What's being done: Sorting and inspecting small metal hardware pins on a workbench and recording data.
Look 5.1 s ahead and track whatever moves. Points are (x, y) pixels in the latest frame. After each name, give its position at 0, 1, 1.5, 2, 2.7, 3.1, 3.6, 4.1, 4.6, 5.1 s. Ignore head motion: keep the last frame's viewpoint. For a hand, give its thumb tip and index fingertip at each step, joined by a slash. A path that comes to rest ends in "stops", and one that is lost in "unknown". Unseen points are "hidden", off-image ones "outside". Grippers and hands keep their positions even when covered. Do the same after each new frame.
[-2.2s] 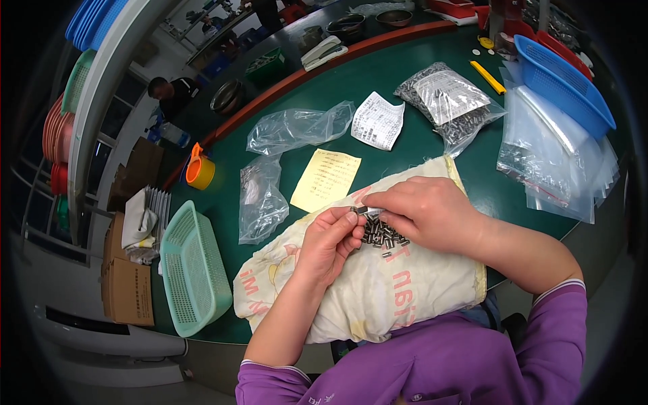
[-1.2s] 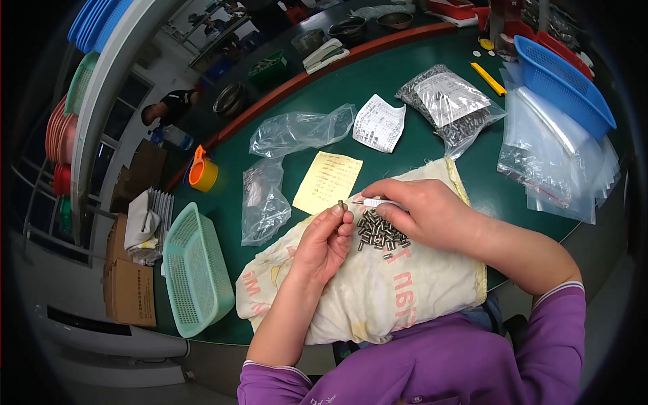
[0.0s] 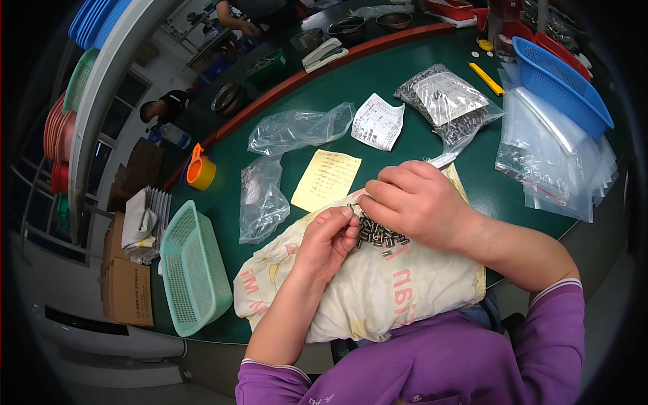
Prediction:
white utility knife: (437, 162) (371, 201) (372, 206) (445, 175) (368, 195) (371, 202) (369, 204) (443, 177) (367, 193) (366, 202)

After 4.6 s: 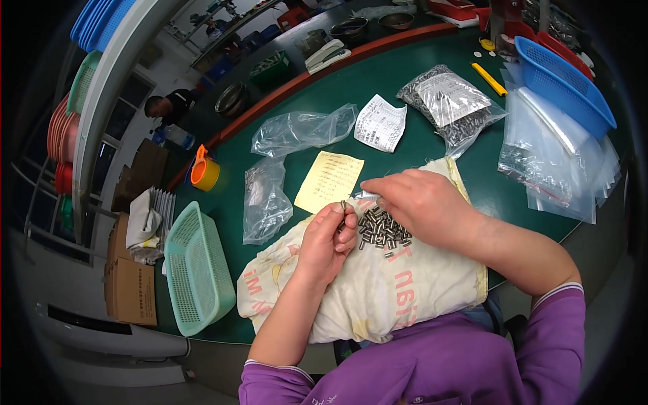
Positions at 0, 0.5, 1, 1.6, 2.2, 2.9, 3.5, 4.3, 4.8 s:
white utility knife: (369, 194) (367, 204) (451, 188) (444, 161) (359, 202) (441, 167) (435, 151) (453, 91) (465, 93)
handful of small metal pins: (343, 207) (347, 207) (353, 206) (341, 206) (347, 205) (353, 211) (330, 207) hidden hidden
left hand: (337, 205)/(350, 210) (340, 204)/(351, 211) (343, 207)/(349, 213) (336, 204)/(346, 210) (341, 205)/(349, 211) (346, 209)/(350, 214) (329, 206)/(334, 211) (338, 210)/(340, 215) (337, 215)/(338, 219)
right hand: (389, 204)/(377, 188) (385, 212)/(370, 196) (391, 218)/(372, 200) (392, 209)/(381, 198) (391, 210)/(373, 195) (389, 211)/(373, 198) (397, 208)/(386, 203) (446, 103)/(445, 88) (457, 107)/(454, 98)

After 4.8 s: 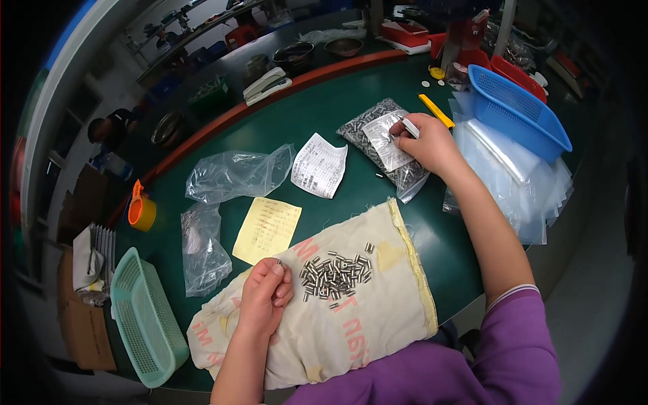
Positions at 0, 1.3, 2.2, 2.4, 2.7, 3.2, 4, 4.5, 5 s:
white utility knife: (411, 128) (344, 243) (350, 218) (352, 216) (355, 213) (351, 216) (357, 204) (332, 219) (314, 256)
left hand: (278, 266)/(279, 270) (279, 255)/(292, 263) (267, 262)/(281, 235) (261, 264)/(278, 229) (277, 264)/(280, 229) (277, 255)/(287, 249) (284, 262)/(286, 244) (287, 268)/(287, 252) (293, 270)/(289, 254)
right hand: (401, 143)/(398, 133) (353, 248)/(332, 244) (347, 228)/(342, 215) (347, 226)/(344, 214) (347, 225)/(340, 215) (338, 232)/(332, 222) (342, 210)/(333, 192) (338, 223)/(327, 212) (328, 258)/(315, 249)

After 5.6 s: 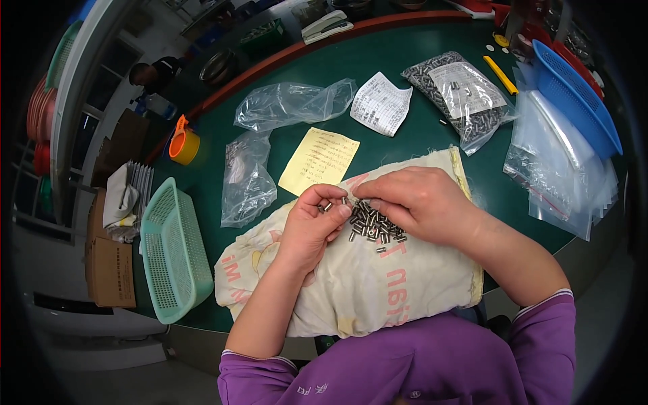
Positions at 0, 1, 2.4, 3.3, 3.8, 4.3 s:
white utility knife: hidden (457, 162) (365, 196) (464, 156) (418, 147) (431, 169)
handful of small metal pins: (333, 205) (330, 208) (330, 202) (333, 193) (324, 200) (321, 196)
left hand: (346, 209)/(341, 195) (342, 211)/(334, 204) (343, 204)/(337, 192) (335, 197)/(335, 189) (317, 185)/(333, 179) (314, 179)/(327, 179)
right hand: (378, 205)/(366, 191) (378, 209)/(364, 198) (375, 205)/(363, 188) (388, 182)/(373, 165) (419, 149)/(414, 132) (374, 247)/(357, 210)

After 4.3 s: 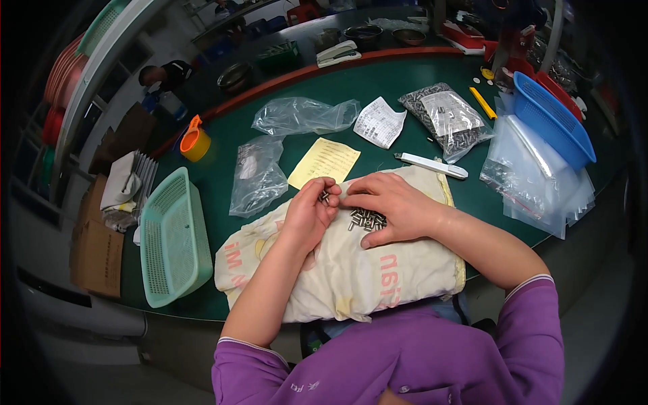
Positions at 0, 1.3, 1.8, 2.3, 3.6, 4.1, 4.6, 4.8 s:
clear plastic bag: (305, 115) (305, 115) (305, 115) (305, 115) (297, 139) (304, 132) (305, 115) (309, 123)
pile of small metal pins: (369, 219) (394, 213) stops
handful of small metal pins: (324, 196) (346, 195) (337, 190) (328, 185) (310, 163) (314, 150) (318, 138) (319, 133)
left hand: (319, 181)/(330, 182) (327, 176)/(348, 182) (312, 181)/(328, 172) (310, 176)/(326, 169) (261, 161)/(279, 146) (292, 170)/(289, 152) (284, 160)/(296, 153) (309, 170)/(317, 162)
right hand: (369, 240)/(355, 207) (355, 166)/(356, 176) (314, 204)/(313, 194) (363, 101)/(345, 89) (306, 148)/(301, 144) (319, 155)/(315, 148) (307, 77)/(310, 70) (363, 118)/(360, 106)

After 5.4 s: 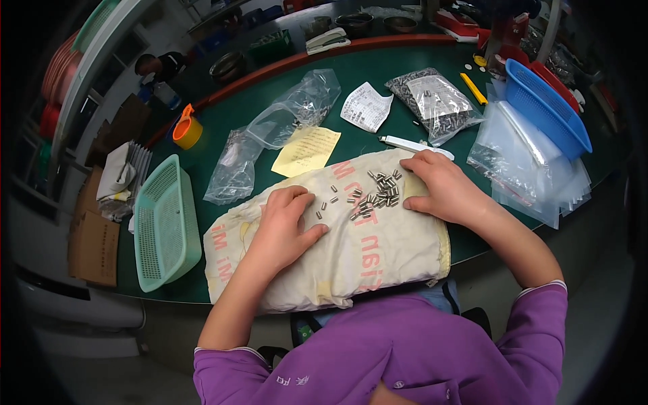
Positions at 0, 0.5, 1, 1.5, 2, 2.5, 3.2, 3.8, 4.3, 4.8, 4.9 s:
pile of small metal pins: (378, 193) (368, 195) (363, 194) (373, 198) (373, 197) (382, 206) (371, 233) (394, 281) (399, 275) (405, 268) (405, 268)
left hand: (322, 228)/(315, 196) (319, 233)/(300, 179) (311, 229)/(292, 161) (332, 255)/(332, 233) (361, 268)/(361, 250) (395, 284)/(417, 291) (382, 266)/(415, 271) (389, 264)/(424, 272) (396, 264)/(429, 270) (401, 263)/(433, 270) (404, 264)/(435, 272)
right hand: (412, 202)/(406, 163) (373, 206)/(358, 176) (359, 205)/(356, 198) (373, 188)/(364, 167) (367, 209)/(366, 199) (364, 167)/(352, 183) (383, 283)/(369, 293) (375, 180)/(355, 182) (378, 178)/(368, 169) (302, 162)/(299, 158) (279, 169)/(277, 162)

